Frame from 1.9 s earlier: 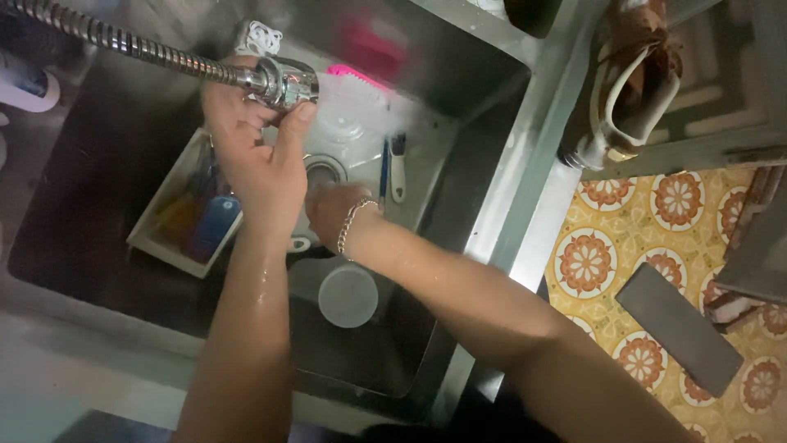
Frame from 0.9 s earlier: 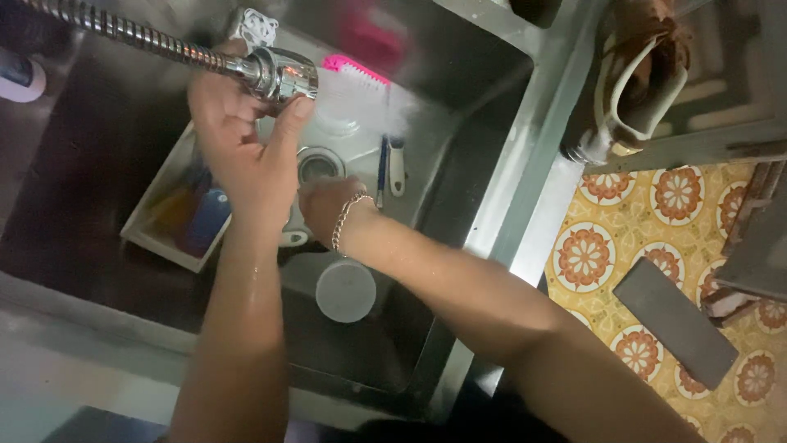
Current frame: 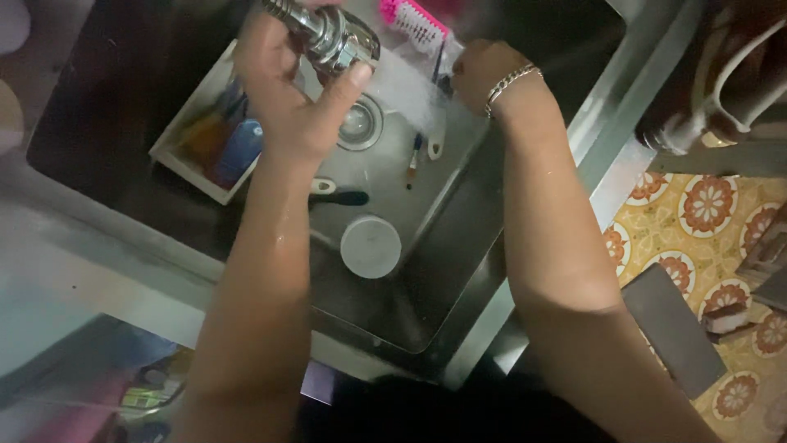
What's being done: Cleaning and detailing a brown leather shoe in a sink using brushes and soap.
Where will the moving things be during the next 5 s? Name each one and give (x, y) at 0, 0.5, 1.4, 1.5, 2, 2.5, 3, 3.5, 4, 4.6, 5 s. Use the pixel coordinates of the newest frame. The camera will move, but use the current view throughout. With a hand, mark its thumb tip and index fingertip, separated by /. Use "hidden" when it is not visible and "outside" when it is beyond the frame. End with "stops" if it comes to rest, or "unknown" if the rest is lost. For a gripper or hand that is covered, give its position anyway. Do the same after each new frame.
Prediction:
chrome faucet spray head: (344, 43) (310, 96) (308, 94) (309, 95) (368, 124) (329, 107) (326, 69) (327, 67) (334, 76) stops
clear plastic lid: (395, 58) (395, 58) (395, 58) (395, 58) (395, 58) (395, 58) (401, 54) (402, 65) (395, 93) (393, 117) (378, 121)
left hand: (362, 73)/(333, 22) (326, 75)/(316, 74) (325, 69)/(316, 74) (328, 68)/(315, 70) (382, 112)/(375, 103) (357, 97)/(342, 92) (355, 62)/(320, 39) (357, 60)/(326, 44) (358, 68)/(328, 51) (372, 64)/(336, 50) (367, 65)/(337, 58)
right hand: (457, 78)/(460, 77) (447, 81)/(462, 79) (428, 165)/(434, 165) (442, 171)/(446, 171) (362, 62)/(360, 63) (372, 135)/(369, 112) (397, 70)/(398, 72) (389, 114)/(400, 65) (379, 120)/(398, 90) (417, 131)/(404, 114) (409, 118)/(401, 116)

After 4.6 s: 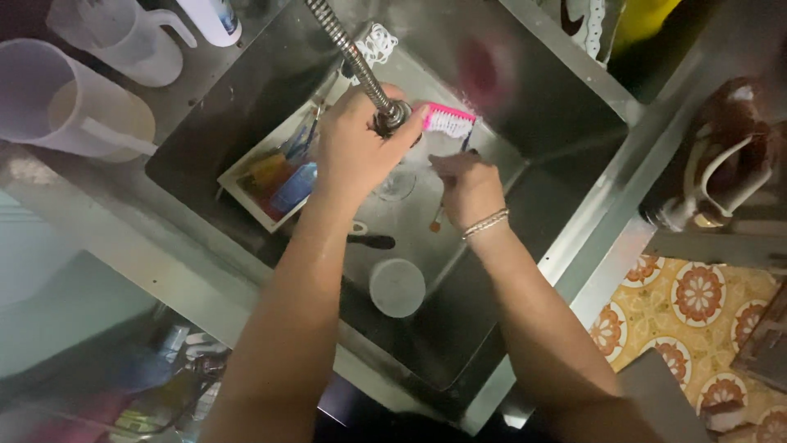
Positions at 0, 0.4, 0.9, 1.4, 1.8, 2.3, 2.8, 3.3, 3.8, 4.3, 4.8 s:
chrome faucet spray head: (393, 118) (390, 122) (401, 119) (397, 112) (395, 103) (388, 89) (389, 101) (418, 121) (398, 147) (390, 150) (383, 134)
bundle of white shoelaces: (378, 43) (378, 43) (378, 43) (378, 43) (378, 43) (372, 23) (396, 107) (424, 174) (412, 188) (400, 255) hidden
clear plastic lid: (433, 154) (426, 152) (386, 177) (345, 193) stops
white brush with black oval grip: (349, 61) (349, 61) (349, 61) (349, 61) (349, 61) (349, 61) (365, 100) hidden hidden hidden hidden
left hand: (424, 111)/(398, 98) (420, 111)/(398, 103) (407, 94)/(396, 97) (413, 129)/(393, 105) (413, 119)/(391, 103) (404, 113)/(385, 104) (408, 121)/(391, 111) (425, 106)/(417, 98) (406, 113)/(401, 114) (408, 112)/(394, 119) (411, 133)/(410, 101)
right hand: (441, 175)/(432, 158) (437, 162)/(431, 159) (382, 178)/(379, 170) (416, 138)/(408, 125) (461, 100)/(461, 88) (362, 85)/(366, 17) (395, 107)/(397, 104) (447, 140)/(415, 137) (436, 143)/(418, 155) (394, 266)/(393, 246) (438, 134)/(416, 126)

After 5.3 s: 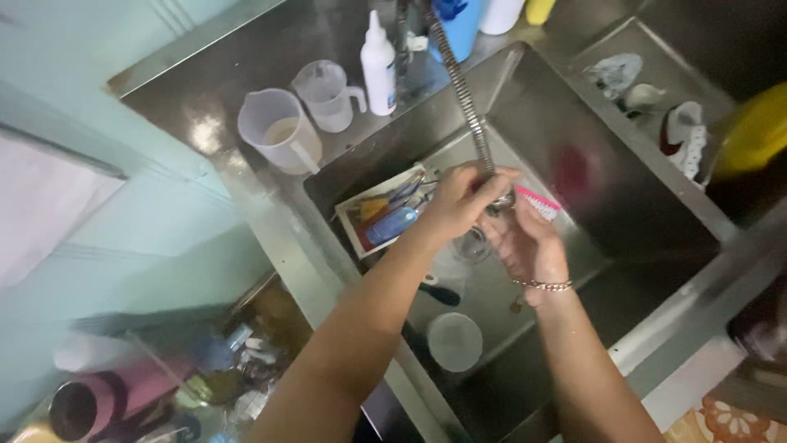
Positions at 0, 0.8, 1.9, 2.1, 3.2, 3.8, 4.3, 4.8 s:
chrome faucet spray head: (498, 194) (533, 196) (533, 196) (533, 196) (450, 174) (490, 171) (484, 177) (451, 174)
brown leather shoe: (762, 322) (762, 322) (743, 291) (774, 305) (583, 222) (583, 215) (590, 217) (631, 221)
left hand: (504, 180)/(516, 173) (469, 141)/(481, 161) (672, 337)/(685, 304) (681, 362)/(681, 319) (436, 166)/(430, 157) (470, 179)/(473, 153) (461, 175)/(463, 157) (530, 213)/(517, 186)
right hand: (521, 201)/(498, 187) (472, 236)/(474, 207) (462, 226)/(463, 227) (493, 247)/(485, 242) (573, 235)/(570, 214) (575, 223)/(566, 217) (610, 231)/(592, 218) (651, 248)/(629, 202)

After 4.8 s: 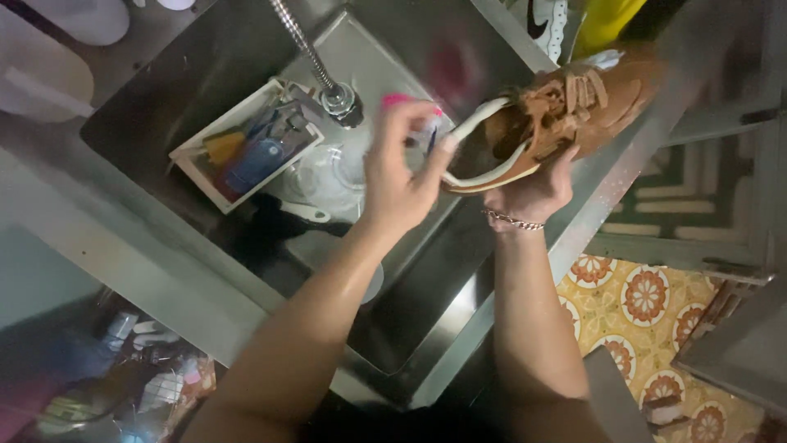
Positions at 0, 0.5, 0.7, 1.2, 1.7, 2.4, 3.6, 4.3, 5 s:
brown leather shoe: (553, 119) (567, 133) (572, 136) (550, 124) (520, 114) (476, 126) (484, 124) (490, 103) (454, 78)
white brush with orange and black handle: (441, 186) (441, 186) (441, 186) (441, 186) (441, 186) hidden hidden (408, 244) (409, 232)
left hand: (449, 139)/(429, 106) (426, 175)/(460, 125) (423, 145)/(454, 129) (396, 131)/(408, 127) (273, 35)/(272, 26) (314, 159)/(308, 143) (419, 157)/(453, 137) (417, 131)/(443, 109) (395, 117)/(421, 84)
right hand: (577, 150)/(549, 97) (585, 173)/(562, 112) (586, 183)/(561, 117) (547, 173)/(537, 113) (553, 127)/(530, 99) (540, 115)/(498, 89) (462, 94)/(450, 66) (421, 260)/(404, 238) (408, 272)/(398, 233)

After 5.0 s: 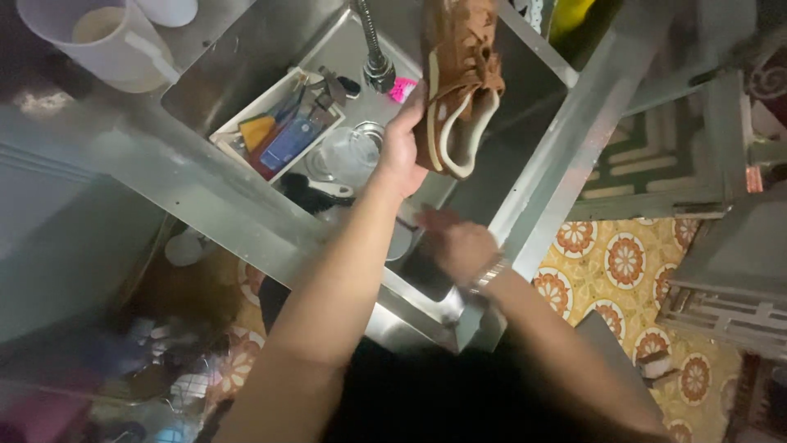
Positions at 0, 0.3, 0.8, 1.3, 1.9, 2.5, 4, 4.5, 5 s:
brown leather shoe: (461, 74) (471, 89) (470, 161) (479, 164) (470, 165) (469, 165) (484, 188) stops
white brush with orange and black handle: (424, 219) (500, 215) (479, 232) (458, 237) (465, 246) (467, 242) (490, 224) (468, 252) (487, 234)
left hand: (421, 98)/(438, 74) (430, 103)/(454, 89) (442, 174)/(459, 170) (448, 189)/(454, 174) (442, 182)/(450, 177) (444, 183)/(455, 176) (454, 196)/(462, 203) (454, 196)/(462, 199) (456, 200)/(464, 206)
right hand: (430, 245)/(418, 213) (504, 231)/(517, 216) (500, 251)/(507, 242) (473, 247)/(474, 252) (480, 262)/(486, 254) (487, 255)/(491, 255) (511, 244)/(508, 233) (481, 264)/(484, 249) (503, 245)/(513, 243)

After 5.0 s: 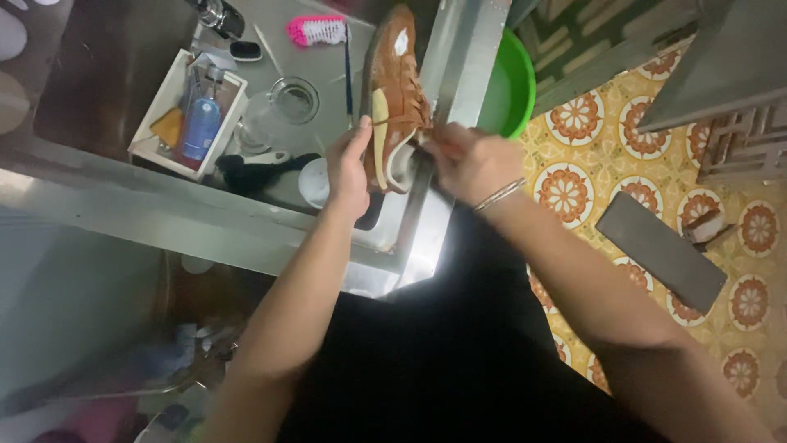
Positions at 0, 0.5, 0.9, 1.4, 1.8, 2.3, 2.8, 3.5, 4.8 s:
brown leather shoe: (396, 98) (396, 102) (396, 103) (398, 104) (399, 106) (398, 102) (394, 102) (354, 86) (348, 81)
white brush with orange and black handle: (437, 144) (435, 149) (432, 147) (422, 160) (441, 137) (418, 172) (415, 159) (384, 157) (376, 153)
left hand: (364, 121)/(383, 124) (360, 122)/(378, 125) (363, 125)/(381, 132) (364, 126)/(382, 129) (365, 127)/(382, 130) (360, 121)/(383, 129) (360, 123)/(379, 125) (331, 122)/(358, 109) (318, 113)/(339, 118)
right hand: (430, 146)/(442, 139) (428, 158)/(427, 142) (430, 158)/(436, 143) (421, 175)/(429, 161) (433, 155)/(445, 137) (415, 185)/(420, 171) (408, 164)/(421, 155) (375, 163)/(388, 163) (373, 140)/(382, 155)

